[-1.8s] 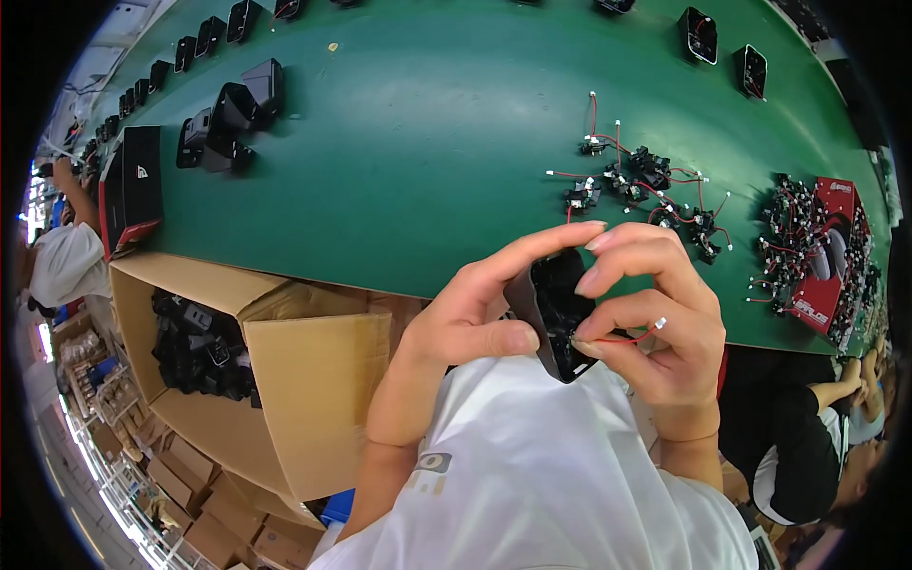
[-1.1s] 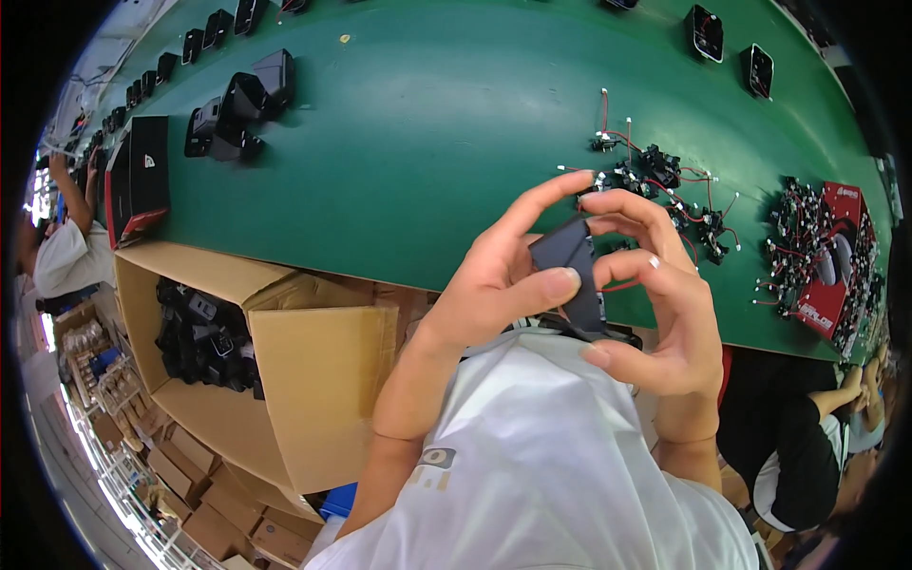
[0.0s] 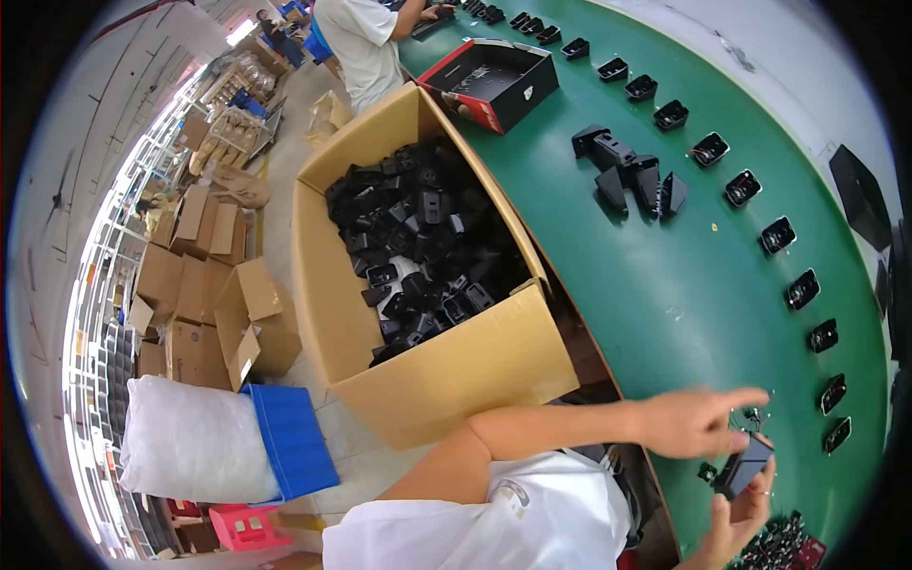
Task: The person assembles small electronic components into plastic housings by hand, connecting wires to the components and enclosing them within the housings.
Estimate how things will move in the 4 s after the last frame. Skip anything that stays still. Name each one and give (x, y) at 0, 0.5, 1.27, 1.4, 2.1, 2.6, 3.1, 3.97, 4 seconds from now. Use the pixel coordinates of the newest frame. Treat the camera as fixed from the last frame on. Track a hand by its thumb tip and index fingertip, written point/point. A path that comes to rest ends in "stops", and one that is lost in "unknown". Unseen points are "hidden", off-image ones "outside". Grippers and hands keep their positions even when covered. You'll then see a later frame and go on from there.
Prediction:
black plastic housing: (742, 466) (858, 439) (841, 458) (837, 459) (839, 451) stops
black plastic housing: (611, 192) (610, 196) (609, 200) (605, 204) (705, 374) (704, 374) (719, 416) (729, 448) (728, 449)
small circuit board with red wire: hidden hidden hidden hidden hidden hidden (787, 431) (738, 463) (735, 460)
left hand: (739, 442)/(757, 399) (625, 215)/(601, 159) (624, 210)/(600, 188) (623, 214)/(595, 188) (700, 382)/(712, 336) (702, 374)/(714, 336) (714, 401)/(742, 380) (703, 479)/(753, 424) (699, 480)/(750, 432)
right hand: (714, 499)/(753, 472) (848, 455)/(866, 436) (827, 470)/(836, 468) (821, 471)/(830, 470) (761, 423)/(776, 418) (755, 390)/(760, 377) (784, 450)/(791, 439) (736, 473)/(747, 476) (735, 471)/(746, 474)

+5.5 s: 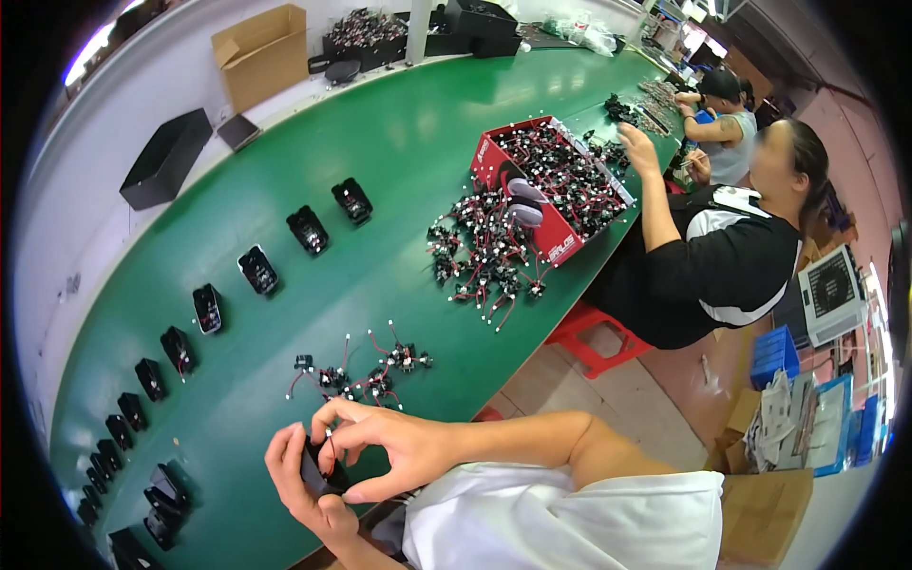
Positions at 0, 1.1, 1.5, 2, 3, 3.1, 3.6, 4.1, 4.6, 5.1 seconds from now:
black plastic housing: (322, 467) (311, 433) (278, 450) (252, 476) (227, 447) (267, 292) (358, 192) (279, 281) stops
black plastic housing: (170, 484) (170, 484) (170, 484) (170, 484) (170, 484) (170, 484) (170, 484) (170, 484) (187, 489) (222, 475)
black plastic housing: (151, 517) (151, 517) (151, 517) (151, 517) (151, 517) (151, 517) (151, 517) (181, 506) (190, 508) (197, 510)
small circuit board with red wire: (304, 362) (304, 362) (304, 362) (304, 362) (304, 362) (304, 362) (304, 362) (304, 362) (302, 331) (318, 417)
left hand: (336, 506)/(291, 429) (302, 464)/(291, 459) (327, 451)/(317, 454) (324, 458)/(289, 450) (276, 466)/(218, 448) (212, 486)/(171, 484) (192, 490)/(167, 499) (202, 490)/(174, 494) (205, 478)/(176, 479) (236, 457)/(209, 445)
right hand: (359, 500)/(336, 474) (343, 477)/(325, 448) (359, 471)/(340, 433) (363, 420)/(324, 406) (353, 400)/(331, 358) (345, 274)/(341, 247) (398, 191)/(389, 179) (348, 287)/(323, 285) (320, 329)/(298, 328) (341, 415)/(320, 407)

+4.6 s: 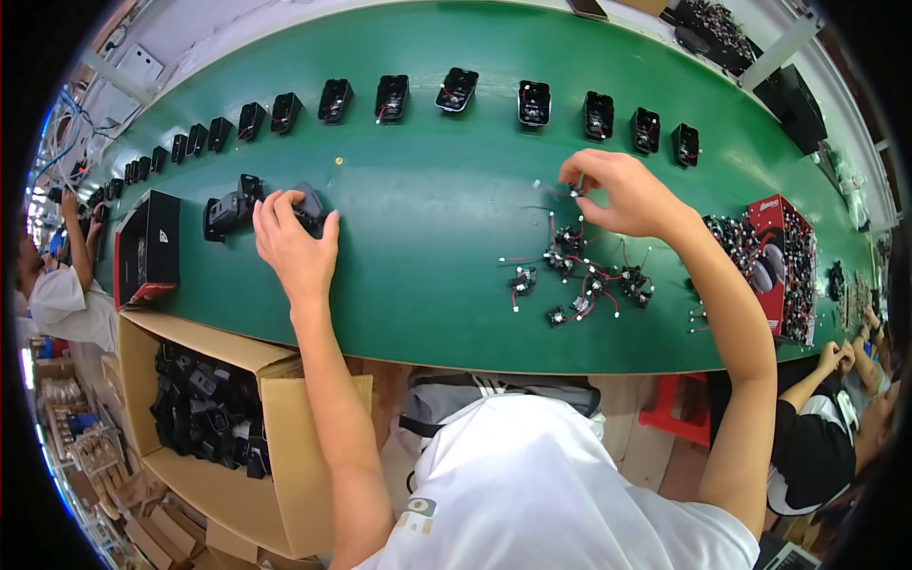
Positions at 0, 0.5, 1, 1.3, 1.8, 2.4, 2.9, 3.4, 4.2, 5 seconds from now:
black plastic housing: (308, 207) (393, 221) (490, 304) (501, 301) (524, 304) (515, 314) (517, 307) (520, 307) (536, 318) (544, 305)
small circuit board with red wire: (577, 187) (573, 261) (543, 298) (547, 298) (555, 310) (557, 318) (514, 339) hidden hidden hidden
left hand: (326, 216)/(297, 192) (403, 222)/(394, 188) (502, 339)/(505, 273) (494, 335)/(510, 279) (524, 323)/(524, 272) (544, 324)/(511, 281) (548, 315)/(533, 265) (522, 317)/(545, 251) (556, 349)/(543, 288) (561, 330)/(548, 260)
right hand: (585, 201)/(570, 181) (583, 278)/(576, 256) (553, 314)/(561, 297) (555, 310)/(561, 292) (559, 325)/(565, 308) (560, 329)/(571, 313) (516, 342)/(529, 332) (528, 358)/(533, 313) (582, 321)/(545, 324) (606, 291)/(555, 259)

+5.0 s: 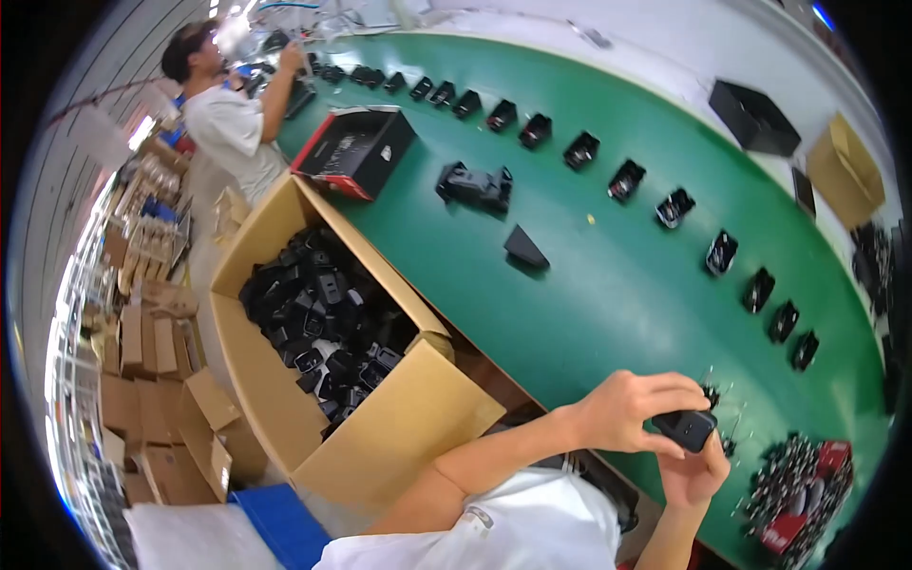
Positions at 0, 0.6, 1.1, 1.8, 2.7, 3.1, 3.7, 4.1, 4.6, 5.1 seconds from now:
black plastic housing: (685, 426) (717, 393) (770, 384) hidden (817, 353) (810, 350) stops
black plastic housing: (524, 248) hidden hidden (509, 253) (558, 249) (625, 354) (659, 385) (677, 420) (665, 419) (677, 440)
small circuit board with red wire: hidden hidden hidden (752, 356) (752, 356) (755, 361) (739, 385) (682, 429) (665, 430) hidden
left hand: (674, 450)/(701, 398) (559, 235)/(494, 171) (558, 242)/(527, 197) (518, 252)/(506, 215) (570, 254)/(551, 221) (594, 328)/(630, 329) (646, 383)/(663, 353) (644, 481)/(688, 375) (644, 482)/(684, 379) (672, 506)/(705, 408)
right hand: (715, 440)/(695, 399) (737, 400)/(725, 371) (779, 389)/(777, 373) (816, 346)/(827, 339) (806, 370)/(820, 351) (752, 364)/(756, 372) (739, 391)/(744, 387) (679, 438)/(686, 436) (661, 443)/(670, 437) (655, 462)/(661, 450)

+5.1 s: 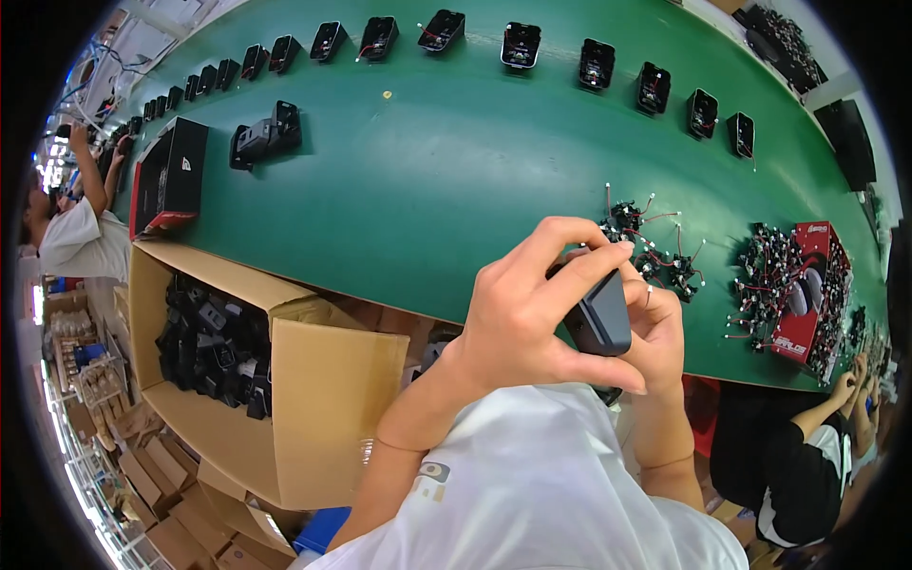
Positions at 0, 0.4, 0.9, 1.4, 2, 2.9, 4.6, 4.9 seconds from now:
black plastic housing: (597, 304) (601, 316) (700, 255) (771, 158) (756, 144) stops
black plastic housing: (286, 121) (286, 121) (286, 121) (286, 121) (287, 123) (502, 222) (593, 301) (599, 317)
small circuit board with red wire: hidden hidden hidden hidden hidden (708, 270) (622, 296) (625, 307)
left hand: (637, 386)/(622, 244) (645, 373)/(617, 262) (456, 169)/(417, 129) (295, 149)/(246, 137) (294, 133)/(254, 123) (482, 207)/(494, 196) (605, 317)/(605, 288) (608, 343)/(610, 289)
right hand: (588, 336)/(589, 317) (638, 350)/(601, 316) (718, 309)/(690, 257) (762, 178)/(772, 169) (729, 249)/(730, 227) (732, 295)/(735, 285) (624, 315)/(636, 297) (628, 320)/(641, 306)

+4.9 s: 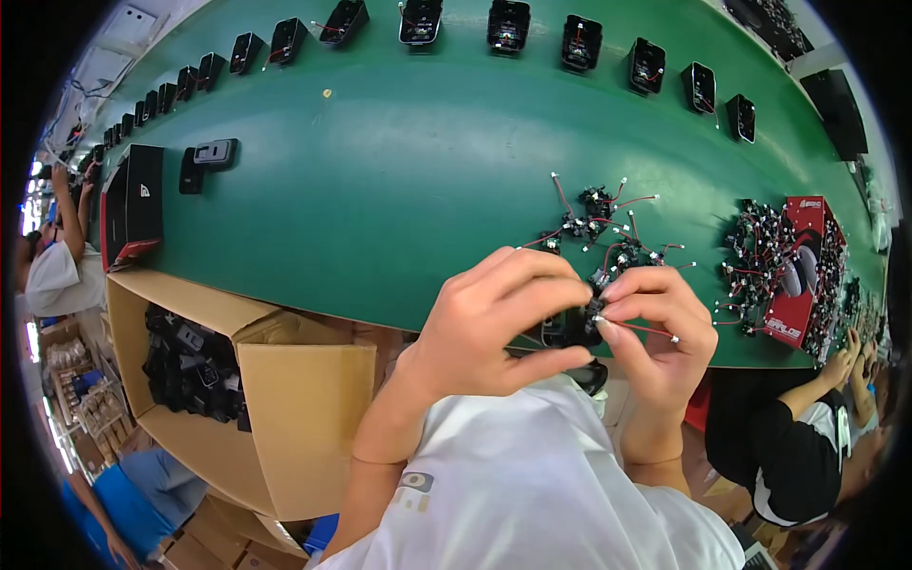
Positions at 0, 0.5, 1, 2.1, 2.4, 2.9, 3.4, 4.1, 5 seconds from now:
black plastic housing: (566, 322) (533, 336) (526, 328) (623, 274) (610, 267) (616, 260) (775, 127) (760, 129) (760, 129)
black plastic housing: (215, 151) (215, 151) (215, 151) (215, 151) (215, 151) (215, 151) (218, 157) (238, 151) (515, 250)
small circuit board with red wire: (594, 312) (550, 361) (523, 347) hidden hidden hidden hidden hidden hidden
left hand: (577, 350)/(575, 293) (518, 330)/(556, 271) (520, 311)/(535, 214) (307, 159)/(300, 144) (311, 166)/(304, 151) (308, 173)/(301, 158) (233, 155)/(196, 148) (259, 146)/(228, 134) (482, 254)/(521, 186)
right hand: (599, 326)/(611, 311) (566, 368)/(574, 350) (544, 384)/(546, 355) (687, 298)/(611, 228) (667, 285)/(595, 223) (670, 307)/(613, 226) (773, 155)/(777, 139) (718, 249)/(712, 228) (695, 281)/(715, 263)

